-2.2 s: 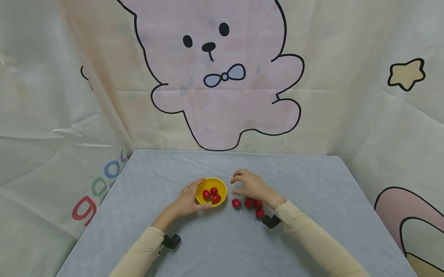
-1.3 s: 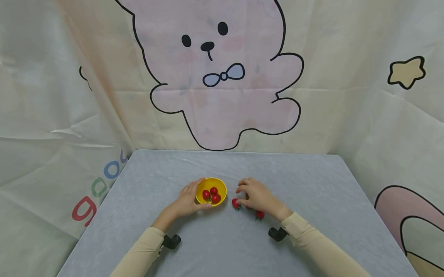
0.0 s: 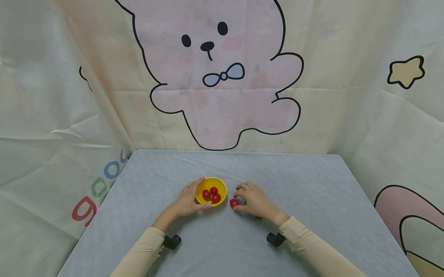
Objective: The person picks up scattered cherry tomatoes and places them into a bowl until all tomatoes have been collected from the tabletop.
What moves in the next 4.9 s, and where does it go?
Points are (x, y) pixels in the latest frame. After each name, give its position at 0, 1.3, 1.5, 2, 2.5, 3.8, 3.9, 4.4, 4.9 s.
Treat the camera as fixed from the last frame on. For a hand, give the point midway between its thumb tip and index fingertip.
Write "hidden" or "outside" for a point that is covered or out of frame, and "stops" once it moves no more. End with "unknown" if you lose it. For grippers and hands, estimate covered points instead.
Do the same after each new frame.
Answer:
red cherry tomato: (234, 203) (234, 198) (235, 197) (236, 191) (233, 187) (223, 183) (221, 183) (216, 184) (214, 186)
right hand: (236, 206) (238, 202) (239, 200) (239, 195) (236, 191) (227, 187) (225, 187) (220, 188) (217, 188)

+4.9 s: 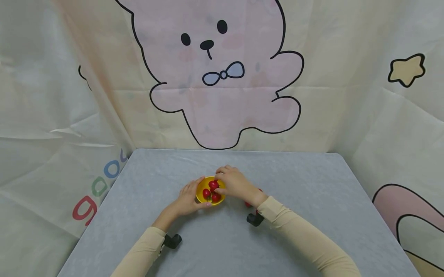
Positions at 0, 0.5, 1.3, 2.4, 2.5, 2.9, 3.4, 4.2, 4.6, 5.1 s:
red cherry tomato: (214, 185) (212, 186) (209, 195) stops
right hand: (217, 187) (215, 188) (216, 189) (235, 185) (237, 185) (244, 185) (252, 190) (252, 192) stops

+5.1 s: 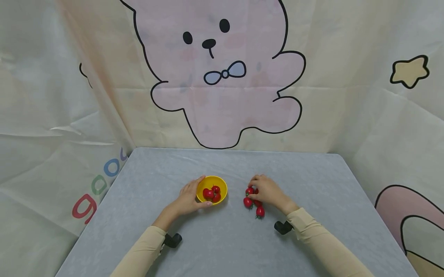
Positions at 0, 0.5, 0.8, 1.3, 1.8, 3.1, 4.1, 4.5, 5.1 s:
red cherry tomato: (250, 191) (251, 190) (251, 188) (248, 183) (240, 180) (222, 182) (221, 191) stops
right hand: (251, 194) (252, 194) (252, 192) (248, 187) (241, 183) (223, 185) (220, 189) (222, 188) (234, 186)

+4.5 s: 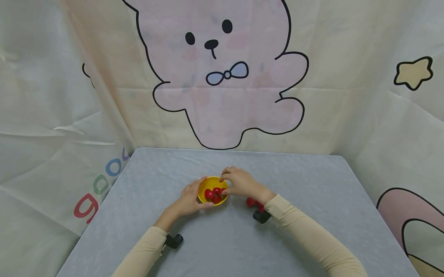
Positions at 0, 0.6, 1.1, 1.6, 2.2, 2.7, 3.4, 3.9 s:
right hand: (224, 189) (235, 187) (243, 188) (249, 191) (256, 192) (262, 193) stops

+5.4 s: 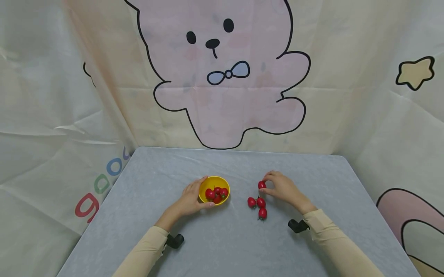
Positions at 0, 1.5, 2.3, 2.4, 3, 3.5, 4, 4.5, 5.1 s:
red cherry tomato: (262, 185) (245, 177) (232, 177) (231, 176) (223, 177) (220, 178) (216, 180) (212, 185) (212, 185)
right hand: (265, 190) (248, 182) (234, 179) (233, 179) (226, 180) (222, 181) (218, 183) (219, 183) (228, 184)

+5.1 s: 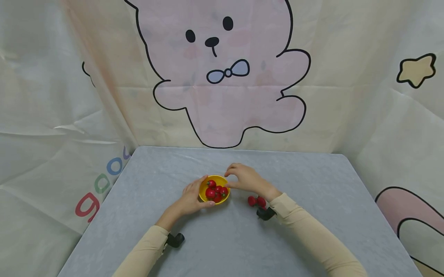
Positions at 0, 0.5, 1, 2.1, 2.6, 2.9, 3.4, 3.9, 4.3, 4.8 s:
right hand: (228, 183) (237, 184) (242, 186) (255, 192) (256, 197) (255, 199) (255, 204) (253, 204) (253, 204) (251, 196)

